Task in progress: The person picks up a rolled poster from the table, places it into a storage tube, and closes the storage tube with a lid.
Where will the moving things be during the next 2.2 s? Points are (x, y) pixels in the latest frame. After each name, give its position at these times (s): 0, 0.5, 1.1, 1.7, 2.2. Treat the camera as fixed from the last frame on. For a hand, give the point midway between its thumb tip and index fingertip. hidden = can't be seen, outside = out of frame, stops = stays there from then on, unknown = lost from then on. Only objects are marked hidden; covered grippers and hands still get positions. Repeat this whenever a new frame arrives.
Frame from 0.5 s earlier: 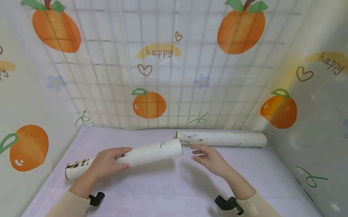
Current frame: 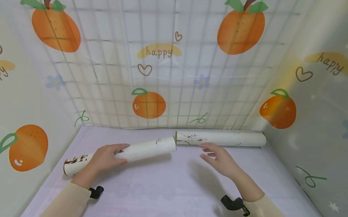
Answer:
white storage tube with floral print: (121, 155) (121, 151) (123, 147) (124, 142) (125, 140)
left hand: (142, 151) (142, 147) (144, 143) (144, 139) (145, 138)
right hand: (209, 149) (220, 149) (229, 150) (233, 152) (234, 152)

